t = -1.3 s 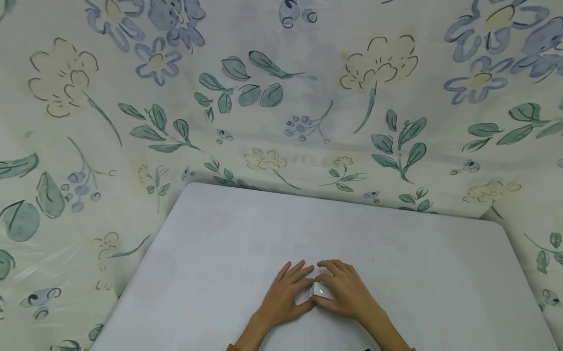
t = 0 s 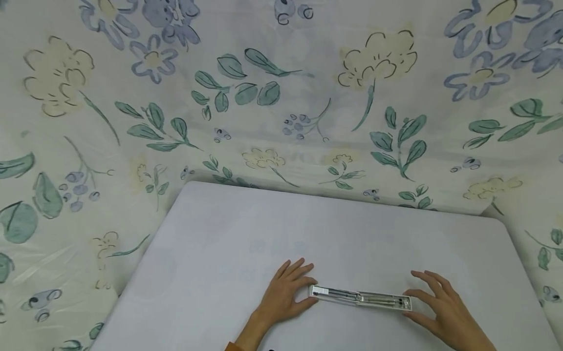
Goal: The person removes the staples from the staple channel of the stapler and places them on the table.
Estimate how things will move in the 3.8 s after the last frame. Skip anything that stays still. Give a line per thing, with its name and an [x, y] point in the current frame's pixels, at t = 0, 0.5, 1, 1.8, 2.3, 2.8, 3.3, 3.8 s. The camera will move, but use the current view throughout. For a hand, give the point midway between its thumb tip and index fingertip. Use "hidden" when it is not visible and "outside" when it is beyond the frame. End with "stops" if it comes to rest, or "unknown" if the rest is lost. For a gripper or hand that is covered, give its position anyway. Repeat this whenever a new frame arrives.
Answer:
white stapler: [355, 298] [341, 299] stops
strip of metal staples: [322, 291] [322, 291] [322, 291] hidden hidden hidden [326, 282] [428, 269]
right hand: [385, 303] [382, 298] [317, 282] [304, 291] [310, 293] [310, 292] [314, 281] [397, 268]

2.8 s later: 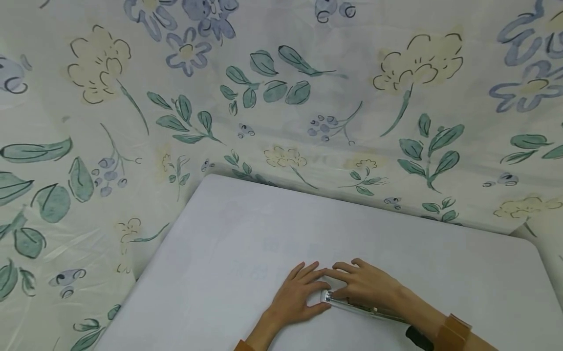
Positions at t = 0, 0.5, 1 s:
strip of metal staples: hidden [342, 288] [452, 285]
right hand: [325, 296] [330, 286] [419, 281]

